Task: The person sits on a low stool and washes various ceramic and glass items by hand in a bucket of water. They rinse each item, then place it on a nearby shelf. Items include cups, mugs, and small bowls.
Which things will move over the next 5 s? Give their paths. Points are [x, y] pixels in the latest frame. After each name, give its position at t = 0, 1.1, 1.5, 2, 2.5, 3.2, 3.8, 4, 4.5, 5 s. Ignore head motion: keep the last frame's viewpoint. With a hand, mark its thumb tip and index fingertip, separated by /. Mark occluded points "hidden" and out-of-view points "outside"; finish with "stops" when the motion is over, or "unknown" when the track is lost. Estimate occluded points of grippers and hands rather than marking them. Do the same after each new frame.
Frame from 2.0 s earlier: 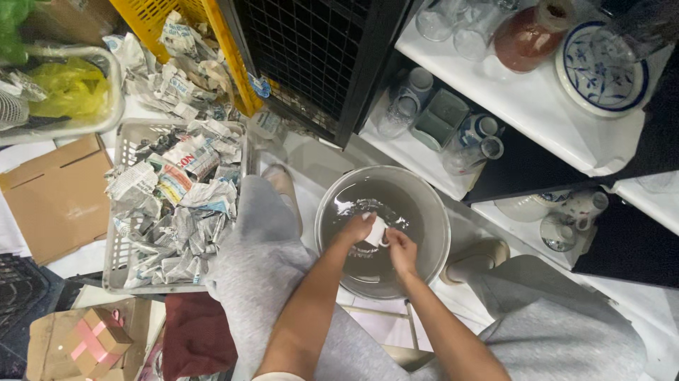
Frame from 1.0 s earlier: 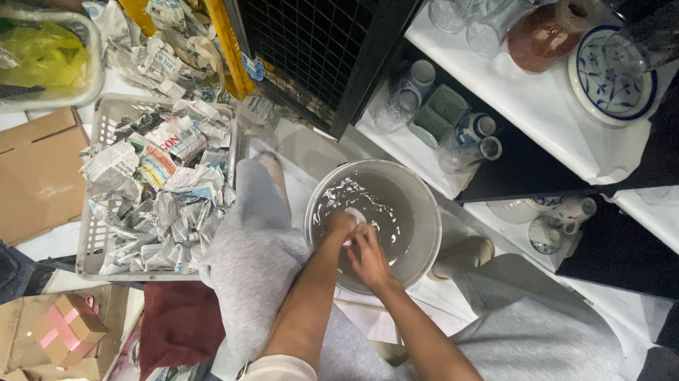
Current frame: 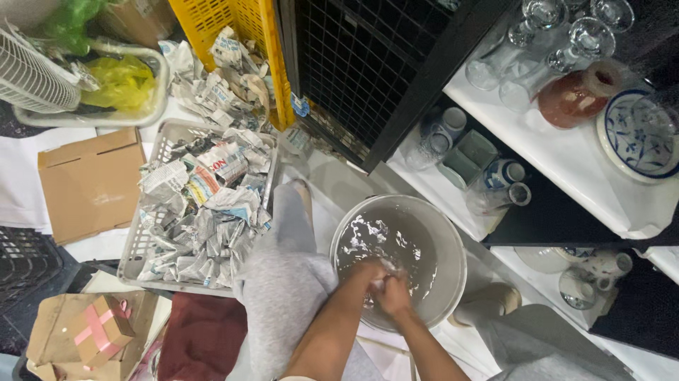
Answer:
white ceramic mug with yellow sticker: [382, 277] [384, 275] [383, 274] [388, 271] [391, 269] [387, 282] [402, 263] [419, 252] [411, 255] [394, 258]
left hand: [386, 273]/[379, 271] [400, 269]/[390, 255] [401, 257]/[384, 255] [409, 248]/[399, 259] [404, 249]/[403, 257] [403, 261]/[389, 258] [403, 245]/[406, 247] [404, 241]/[409, 238] [398, 252]/[402, 252] [383, 257]/[383, 255]
right hand: [370, 286]/[380, 279] [373, 286]/[386, 271] [380, 268]/[400, 257] [385, 268]/[399, 263] [382, 268]/[397, 265] [395, 267]/[391, 268] [406, 245]/[417, 247] [413, 240]/[446, 233] [402, 261]/[425, 242] [383, 263]/[398, 252]

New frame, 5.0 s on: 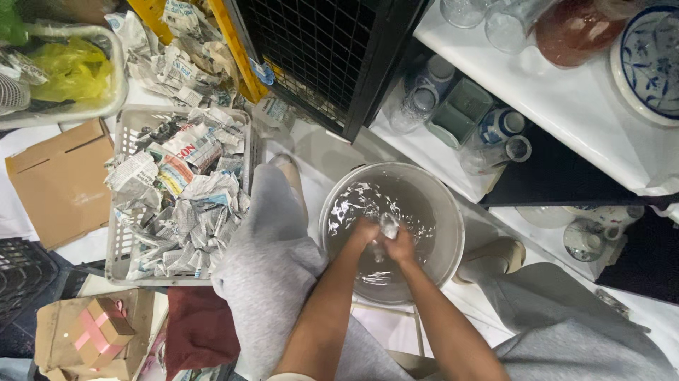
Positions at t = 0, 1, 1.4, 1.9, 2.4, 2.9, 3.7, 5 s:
white ceramic mug with yellow sticker: [388, 228] [419, 212] [443, 219] [408, 239] [424, 242] [425, 244] [455, 233] outside
left hand: [377, 228]/[377, 225] [400, 204]/[405, 200] [422, 196]/[438, 200] [397, 228]/[403, 230] [391, 217]/[392, 219] [389, 213]/[392, 217] [427, 215]/[431, 207] outside
right hand: [376, 235]/[392, 221] [407, 229]/[440, 195] [424, 241]/[473, 202] [405, 258]/[431, 224] [408, 255]/[440, 227] [411, 256]/[436, 230] [436, 250]/[494, 229] [654, 367]/outside

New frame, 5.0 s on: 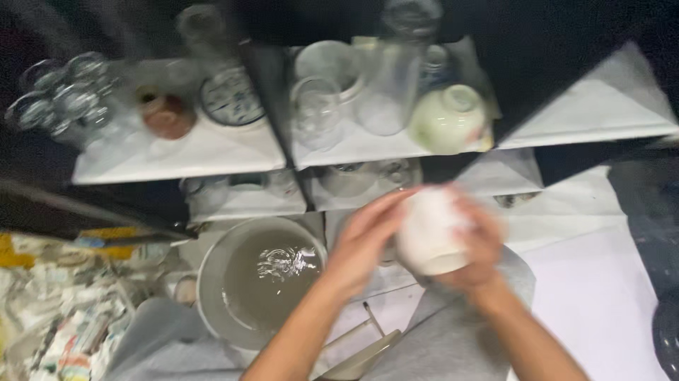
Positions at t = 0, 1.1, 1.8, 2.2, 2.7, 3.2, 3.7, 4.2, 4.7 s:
white ceramic mug with yellow sticker: [433, 231] [622, 40] hidden hidden hidden hidden hidden hidden hidden
small blue-and-white patterned ceramic lid: [348, 168] [348, 168] [348, 168] [348, 168] [352, 156] [357, 153] [327, 231] [308, 257] [311, 262]
left hand: [399, 217]/[414, 195] [440, 211]/[457, 203] [276, 285]/[279, 284] [296, 301]/[300, 281] [303, 289]/[301, 273] [305, 290]/[302, 272] [312, 267]/[307, 263] [309, 267]/[306, 257] [308, 266]/[311, 280]
right hand: [416, 262]/[456, 227] [612, 71]/[654, 43] [316, 285]/[318, 284] [310, 266]/[310, 253] [346, 166]/[363, 133] [350, 155]/[360, 139] [336, 226]/[329, 222] [311, 260]/[314, 246] [314, 267]/[322, 246]

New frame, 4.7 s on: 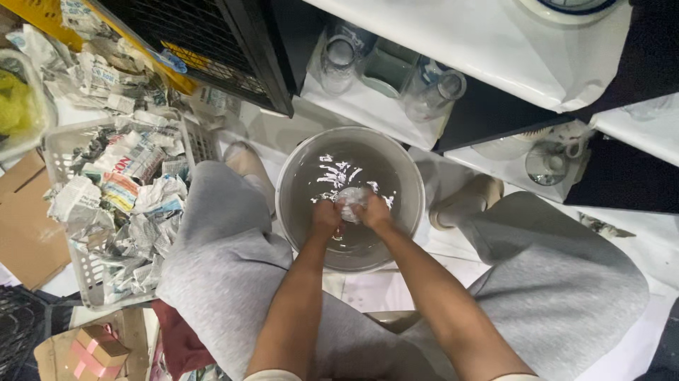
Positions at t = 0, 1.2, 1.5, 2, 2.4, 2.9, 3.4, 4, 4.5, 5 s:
small blue-and-white patterned ceramic lid: [353, 203] [348, 201] [340, 209] [345, 209] [348, 209] [351, 183] [366, 182] [374, 189] [403, 225] [394, 191]
left hand: [342, 202]/[338, 217] [348, 208]/[348, 198] [333, 187]/[326, 201] [341, 193]/[346, 198] [342, 193]/[342, 197] [346, 176]/[344, 165] [350, 169]/[348, 149] [348, 186]/[340, 163] [356, 207]/[350, 183] [329, 190]/[321, 156]
right hand: [352, 208]/[366, 190] [361, 212]/[359, 187] [346, 219]/[336, 205] [347, 196]/[352, 201] [354, 192]/[360, 193] [363, 182]/[367, 171] [372, 189]/[378, 176] [382, 194]/[387, 179] [402, 217]/[409, 203] [380, 198]/[384, 186]

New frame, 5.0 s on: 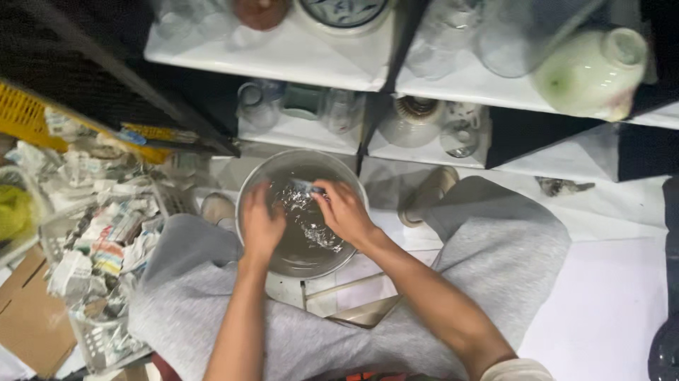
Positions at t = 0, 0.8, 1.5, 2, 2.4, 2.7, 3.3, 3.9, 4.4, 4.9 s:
small blue-and-white patterned ceramic lid: [308, 188] [489, 194] [512, 162] [517, 162] [542, 167] stops
small brown-and-cream striped ceramic lid: [417, 107] [417, 107] [417, 107] [417, 107] hidden hidden hidden [375, 189] [297, 210] [317, 219]
left hand: [278, 206]/[265, 180] [295, 213]/[290, 197] [430, 186]/[437, 173] [434, 170]/[433, 155] [441, 147]/[439, 134] [423, 117]/[415, 108] [437, 117]/[430, 105] [385, 223]/[357, 159] [320, 225]/[292, 200] [313, 220]/[316, 221]
right hand: [319, 203]/[320, 192] [497, 207]/[498, 197] [517, 177]/[517, 176] [519, 179]/[519, 172] [510, 178]/[512, 179] [495, 180]/[497, 180] [484, 187]/[485, 184] [432, 195]/[430, 189] [314, 209]/[313, 207] [329, 203]/[332, 206]

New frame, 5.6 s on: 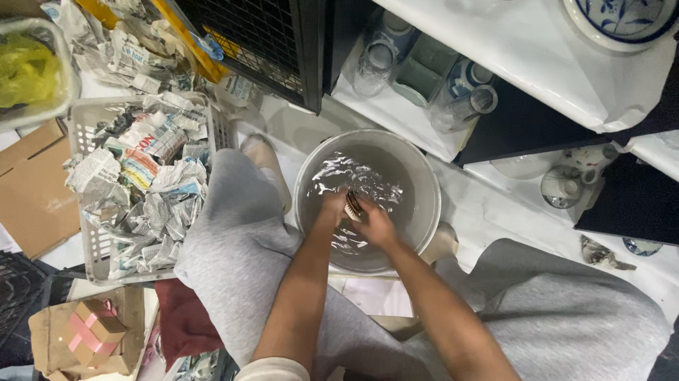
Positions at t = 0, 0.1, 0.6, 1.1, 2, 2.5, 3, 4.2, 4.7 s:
small brown-and-cream striped ceramic lid: [353, 206] [355, 209] [366, 207] [364, 203] [374, 183] [367, 192] [362, 211] [423, 186] [386, 199]
left hand: [346, 188]/[338, 195] [350, 192]/[339, 196] [354, 197]/[348, 192] [356, 196]/[351, 207] [372, 187]/[369, 174] [355, 197]/[356, 182] [348, 213]/[345, 206] [397, 198]/[407, 183] [376, 207]/[374, 194]
right hand: [350, 222]/[354, 196] [358, 224]/[359, 197] [373, 201]/[379, 198] [375, 200]/[381, 206] [390, 188]/[393, 178] [380, 197]/[382, 188] [372, 220]/[378, 213] [449, 204]/[457, 194] [408, 208]/[410, 197]

